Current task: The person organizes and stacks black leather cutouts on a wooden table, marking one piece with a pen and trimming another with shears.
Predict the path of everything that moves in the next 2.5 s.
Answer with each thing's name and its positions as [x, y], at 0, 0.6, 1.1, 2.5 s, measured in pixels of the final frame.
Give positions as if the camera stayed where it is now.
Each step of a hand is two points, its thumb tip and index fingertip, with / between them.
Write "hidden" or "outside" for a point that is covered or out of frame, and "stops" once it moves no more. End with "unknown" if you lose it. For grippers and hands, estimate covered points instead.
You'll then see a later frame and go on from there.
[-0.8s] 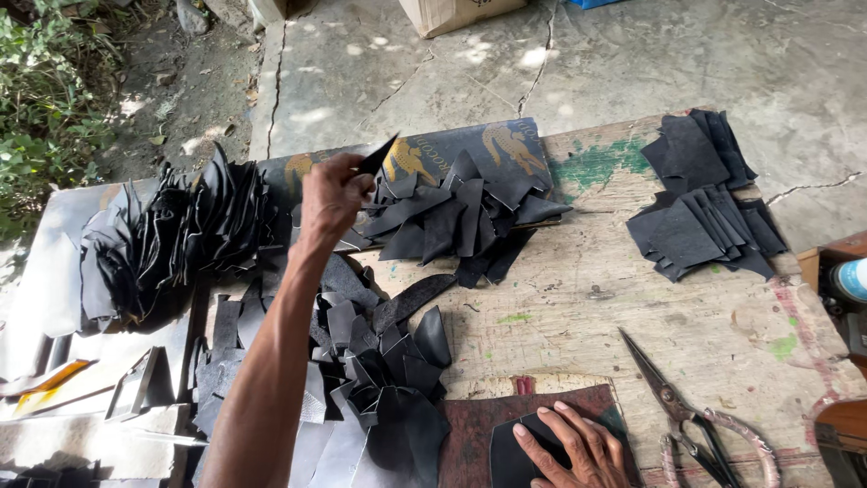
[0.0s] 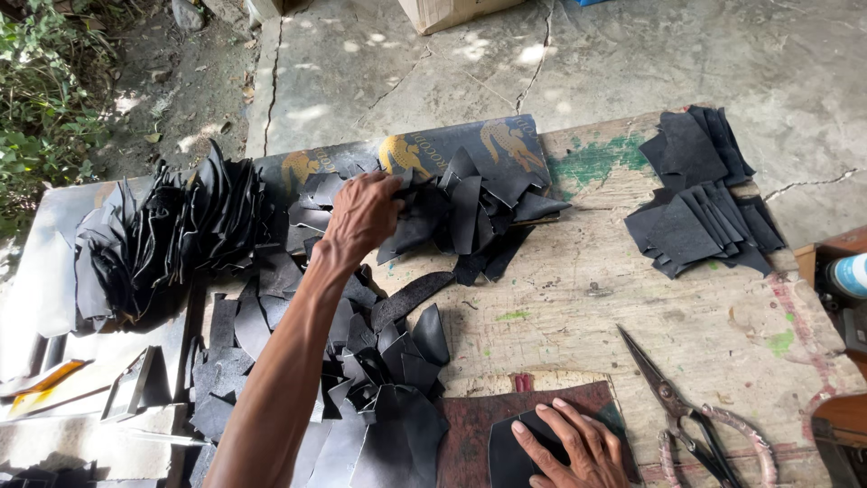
black leather scrap: [410, 198] [372, 179] [325, 166] [312, 181]
left hand: [404, 198]/[405, 186] [360, 192]/[370, 175] [313, 182]/[301, 167] [461, 214]/[426, 179]

